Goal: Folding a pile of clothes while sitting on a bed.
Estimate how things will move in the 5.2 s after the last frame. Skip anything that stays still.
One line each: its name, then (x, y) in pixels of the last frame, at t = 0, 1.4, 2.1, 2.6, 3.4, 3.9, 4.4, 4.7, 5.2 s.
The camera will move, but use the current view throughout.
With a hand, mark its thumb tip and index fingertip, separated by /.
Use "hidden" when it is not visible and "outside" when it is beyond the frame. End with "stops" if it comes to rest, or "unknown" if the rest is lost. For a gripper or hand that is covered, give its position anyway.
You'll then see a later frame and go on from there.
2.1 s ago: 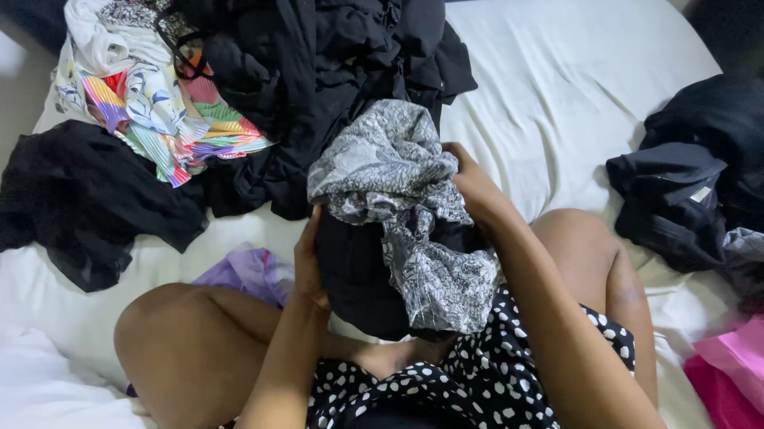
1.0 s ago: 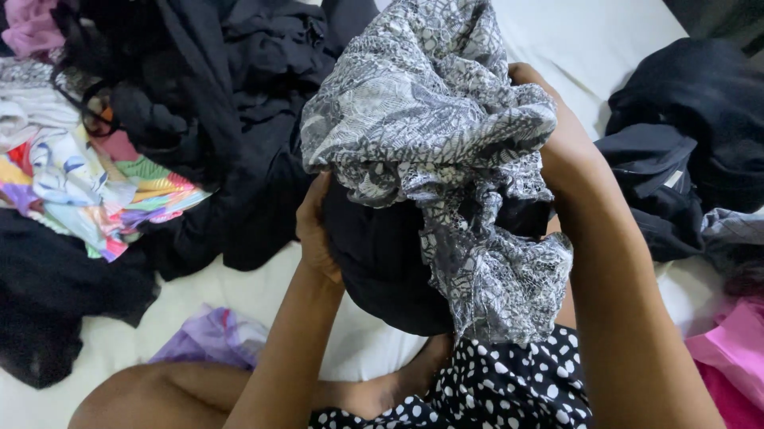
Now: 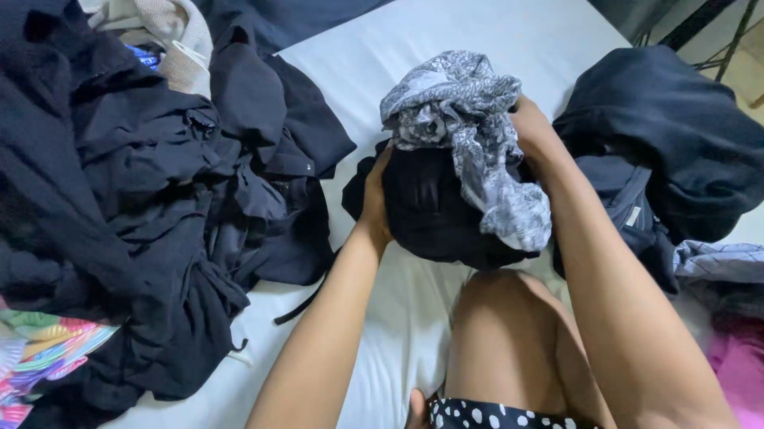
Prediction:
grey and white patterned garment: (468, 129) (414, 143) (445, 131) (449, 134) (423, 134) stops
bundle of crumpled black cloth: (436, 205) (472, 178) (452, 192) (452, 189) (472, 159) stops
left hand: (390, 149)/(419, 142) (412, 200)/(361, 173) (454, 253)/(487, 139) (451, 248)/(490, 141) (525, 261)/(573, 130) (651, 261)/(734, 146) (653, 273)/(699, 152) (630, 260)/(670, 141) (628, 260)/(629, 140)
right hand: (482, 113)/(485, 99) (414, 190)/(428, 130) (449, 202)/(471, 137) (448, 200)/(473, 139) (516, 217)/(534, 144) (668, 152)/(720, 92) (660, 165)/(726, 107) (637, 172)/(719, 109) (622, 157)/(721, 102)

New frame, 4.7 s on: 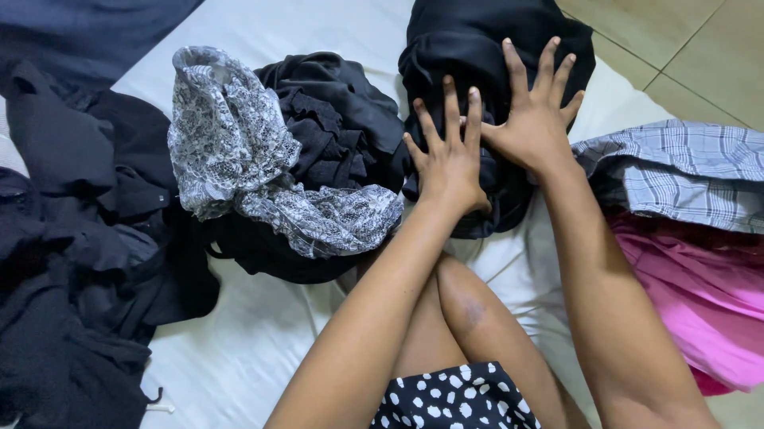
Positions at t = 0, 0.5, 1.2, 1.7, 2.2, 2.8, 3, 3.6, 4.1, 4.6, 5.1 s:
dark navy garment with white label: (487, 105) (483, 104) (469, 106) (458, 120) (451, 119) (398, 138) (364, 151) (268, 197) (139, 286) (87, 382) (108, 394)
left hand: (486, 203)/(472, 87) (487, 203)/(442, 95) (484, 206)/(442, 108) (475, 128)/(413, 118) (445, 111)/(435, 99) (367, 153)/(360, 113) (324, 172)/(324, 126) (176, 263)/(195, 196) (31, 423)/(49, 346) outside outside
right hand: (466, 121)/(508, 42) (451, 110)/(513, 33) (444, 112)/(504, 89) (468, 115)/(495, 101) (459, 121)/(481, 97) (397, 166)/(419, 119) (357, 178)/(388, 131) (230, 260)/(262, 191) (93, 404)/(97, 302) outside/(10, 403) outside

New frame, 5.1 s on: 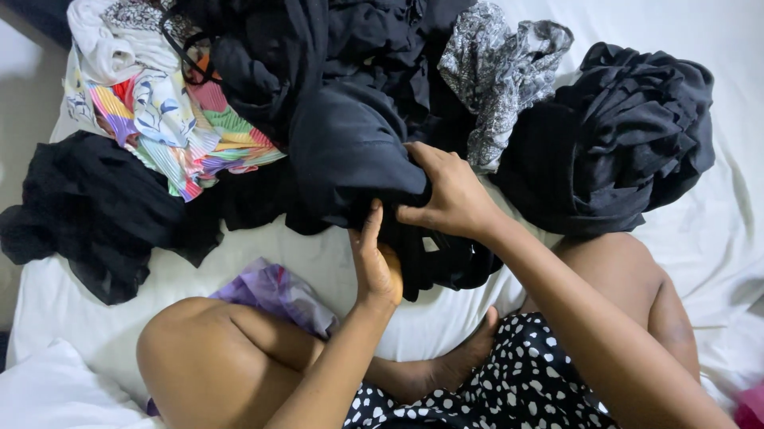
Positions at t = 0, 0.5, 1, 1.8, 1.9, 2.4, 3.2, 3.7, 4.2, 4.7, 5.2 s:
dark navy garment with white label: (382, 185) (383, 221) (392, 239) (394, 237) (395, 236) (402, 241) stops
left hand: (377, 210)/(366, 191) (394, 245)/(396, 226) (446, 286)/(446, 281) (403, 271)/(396, 240) (407, 288)/(389, 222) (399, 294)/(394, 198) (386, 278)/(394, 198) (386, 278)/(393, 196) (389, 281)/(394, 199) stops
right hand: (401, 213)/(404, 149) (412, 243)/(384, 181) (422, 255)/(378, 216) (419, 249)/(382, 196) (426, 251)/(386, 191) (415, 267)/(391, 184) (418, 255)/(397, 187) stops

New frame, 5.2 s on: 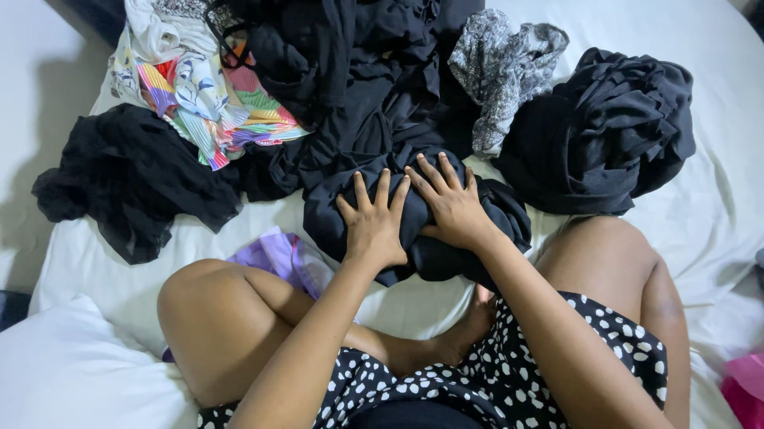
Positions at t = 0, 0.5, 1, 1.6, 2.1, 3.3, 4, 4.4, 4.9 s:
left hand: (397, 255)/(405, 175) (398, 257)/(405, 176) (397, 257)/(404, 177) (402, 257)/(401, 180) (409, 251)/(364, 188) (409, 247)/(369, 195) stops

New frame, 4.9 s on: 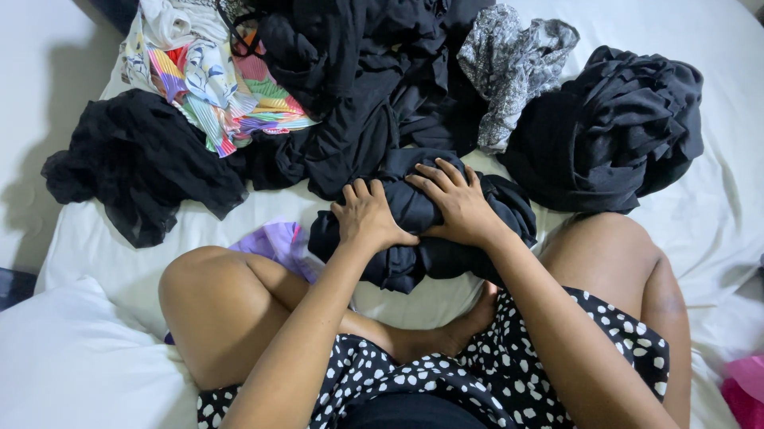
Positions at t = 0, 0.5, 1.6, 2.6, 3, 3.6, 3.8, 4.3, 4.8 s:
grey and white patterned garment: (512, 70) (512, 70) (512, 70) (512, 70) (512, 70) (550, 26) (544, 27) (547, 22) (573, 9)
left hand: (415, 243)/(374, 187) (415, 243)/(374, 187) (414, 242)/(398, 172) (456, 230)/(441, 149) (498, 197)/(499, 117) (509, 136)/(526, 56) (507, 134)/(521, 53) (507, 135)/(517, 55) (521, 156)/(533, 66)
right hand: (427, 234)/(410, 177) (427, 234)/(411, 177) (428, 234)/(410, 174) (464, 150)/(469, 110) (491, 110)/(522, 48) (503, 75)/(521, 38) (500, 70)/(518, 34) (504, 75)/(509, 51) (518, 80)/(522, 60)

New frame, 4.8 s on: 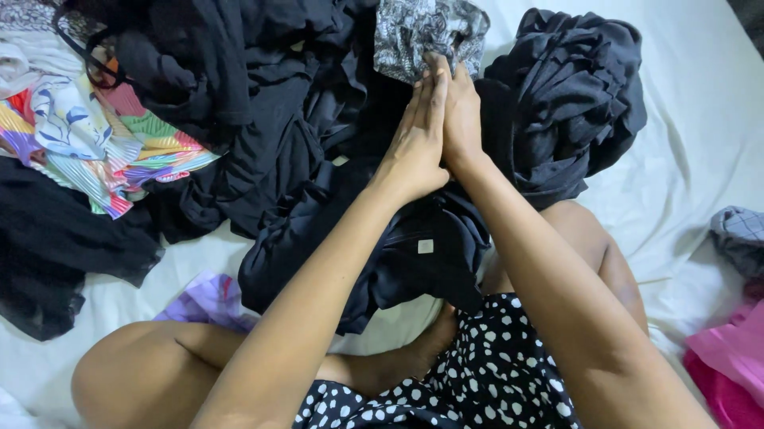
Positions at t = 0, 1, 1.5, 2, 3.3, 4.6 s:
grey and white patterned garment: (430, 39) (314, 196) (232, 296) (255, 296) (276, 267) (274, 265)
left hand: (447, 168)/(438, 68) (387, 263)/(330, 169) (345, 306)/(292, 214) (329, 304)/(302, 216) (333, 279)/(320, 216) (336, 278)/(318, 219)
right hand: (430, 78)/(430, 53) (376, 204)/(360, 154) (338, 280)/(310, 237) (333, 296)/(313, 260) (333, 281)/(322, 241) (334, 281)/(325, 238)

